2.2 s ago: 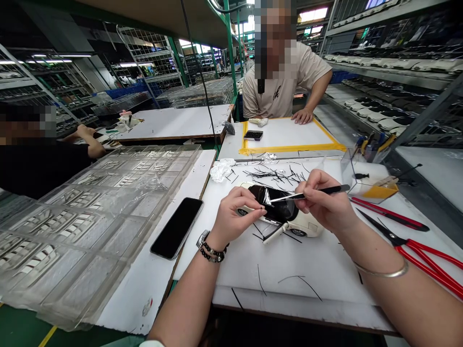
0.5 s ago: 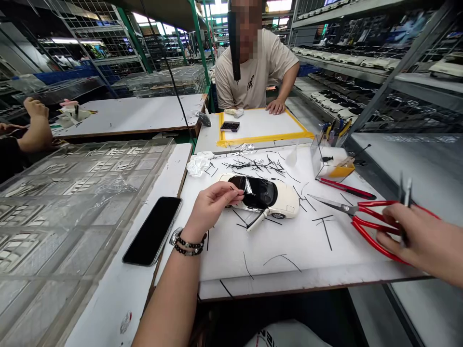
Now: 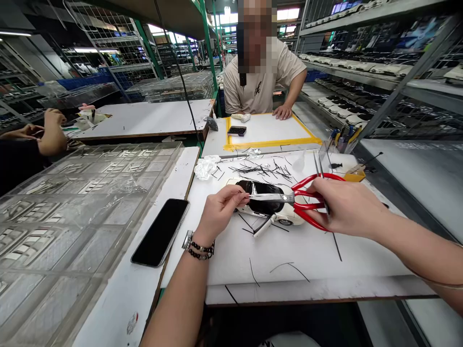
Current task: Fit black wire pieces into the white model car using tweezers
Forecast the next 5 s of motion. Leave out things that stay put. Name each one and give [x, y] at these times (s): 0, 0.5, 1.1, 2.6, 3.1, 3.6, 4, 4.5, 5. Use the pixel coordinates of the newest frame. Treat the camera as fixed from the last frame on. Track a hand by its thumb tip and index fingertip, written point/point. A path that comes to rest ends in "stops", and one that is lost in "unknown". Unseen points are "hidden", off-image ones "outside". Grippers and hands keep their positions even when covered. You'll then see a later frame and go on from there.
black tweezers: [320, 176] [313, 179] [309, 178] [398, 223] [352, 210] [349, 213] [346, 215] [341, 220] [341, 220]
red-handled scissors: [297, 200] [293, 201] [300, 199] [388, 235] [340, 238] stops
small translucent glue bottle: [298, 164] [298, 164] [298, 164] [298, 164] [298, 164] [303, 159] [310, 152] [275, 195] [267, 200]
left hand: [245, 195]/[246, 195] [246, 195]/[246, 194] [245, 192]/[241, 192] [238, 209]/[252, 186] [232, 204]/[248, 184] [228, 202]/[247, 182] [222, 198]/[244, 181] [222, 195]/[240, 177] [224, 197]/[241, 176]
right hand: [308, 207]/[316, 198] [305, 207]/[312, 200] [303, 206]/[309, 196] [377, 238]/[381, 238] [369, 215]/[343, 213] unknown

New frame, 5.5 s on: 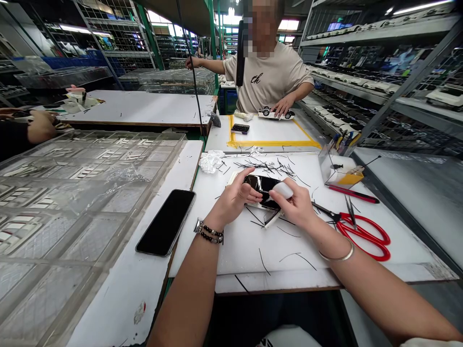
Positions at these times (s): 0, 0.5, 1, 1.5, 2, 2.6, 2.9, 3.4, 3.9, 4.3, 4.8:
black tweezers: [350, 210] [350, 210] [350, 210] [350, 210] [323, 195] [293, 178] [293, 180] [296, 183] [291, 188] [297, 192] [295, 193]
small translucent glue bottle: [282, 191] [290, 189] [306, 152] [309, 160] stops
left hand: [247, 182]/[254, 169] [246, 182]/[254, 168] [246, 182]/[254, 169] [246, 183]/[257, 172] [256, 195]/[255, 177] [266, 218]/[263, 192] [267, 219]/[264, 193] [264, 198]/[260, 182] stops
right hand: [272, 192]/[285, 197] [278, 188]/[291, 194] [302, 155]/[316, 152] [323, 179]/[323, 174] [339, 197]/[342, 194] [275, 188]/[285, 186] [276, 189]/[287, 186] [280, 192]/[289, 187] [276, 196]/[283, 193] [280, 198]/[288, 196] [278, 199]/[286, 197]

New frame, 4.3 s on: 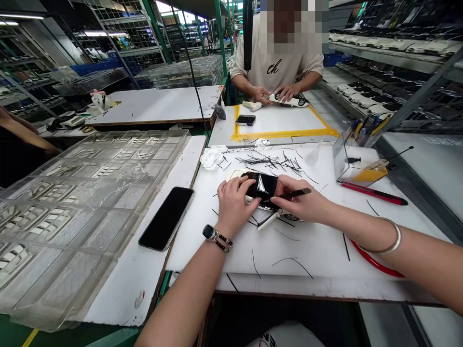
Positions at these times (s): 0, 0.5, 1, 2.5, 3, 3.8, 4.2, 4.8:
white model car: [265, 192] [265, 191] [265, 191] [274, 203] [272, 196] [259, 186] [257, 185] [262, 183]
black tweezers: [291, 196] [289, 197] [286, 198] hidden hidden [317, 185] [297, 190] [341, 184]
thin black wire piece: hidden hidden hidden hidden hidden [279, 179] [271, 182] [295, 175]
left hand: [258, 198]/[256, 183] [258, 197]/[255, 183] [258, 197]/[256, 183] [255, 209]/[252, 172] [266, 207]/[245, 180] [258, 201]/[239, 179] stops

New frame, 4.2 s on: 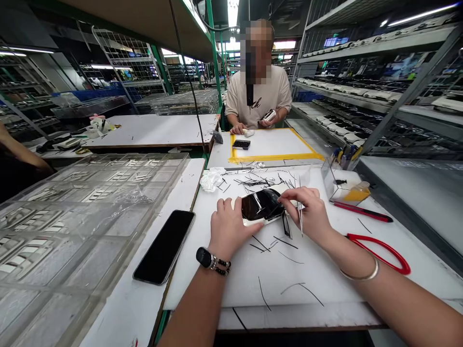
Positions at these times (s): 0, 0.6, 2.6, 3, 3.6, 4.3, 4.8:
white model car: [260, 207] [264, 206] [257, 206] [230, 174] [225, 170] stops
black tweezers: [300, 212] [335, 207] hidden hidden hidden [316, 336] outside
thin black wire piece: [273, 203] [296, 198] hidden hidden hidden hidden hidden
left hand: [261, 222]/[242, 201] [261, 220]/[242, 198] [261, 226]/[253, 186] [243, 181]/[220, 162] [366, 236]/[364, 248] [325, 304]/[311, 316] [370, 346]/outside
right hand: [285, 199]/[283, 200] [311, 191]/[311, 191] unknown

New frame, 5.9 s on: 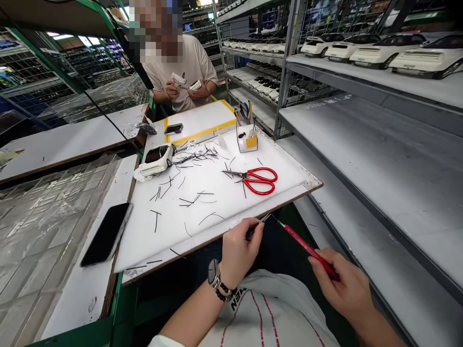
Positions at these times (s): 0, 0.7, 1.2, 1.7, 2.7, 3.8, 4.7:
black tweezers: [257, 226] [262, 231] [264, 239] [257, 248] [251, 238] [242, 252] [234, 253]
red utility knife: [307, 249] [313, 238] [315, 242] [307, 254] [302, 240] [278, 256] [274, 254]
left hand: [260, 227]/[260, 227] [266, 231]/[265, 232] [272, 237]/[266, 245] [265, 236]/[261, 246] [254, 238]/[253, 241] [243, 237]/[246, 236] [250, 254]/[242, 272]
right hand: [313, 259]/[317, 266] [319, 250]/[326, 258] [321, 249]/[328, 257] [313, 259]/[317, 265] [304, 246]/[314, 254] [286, 256]/[293, 262] [284, 256]/[289, 257]

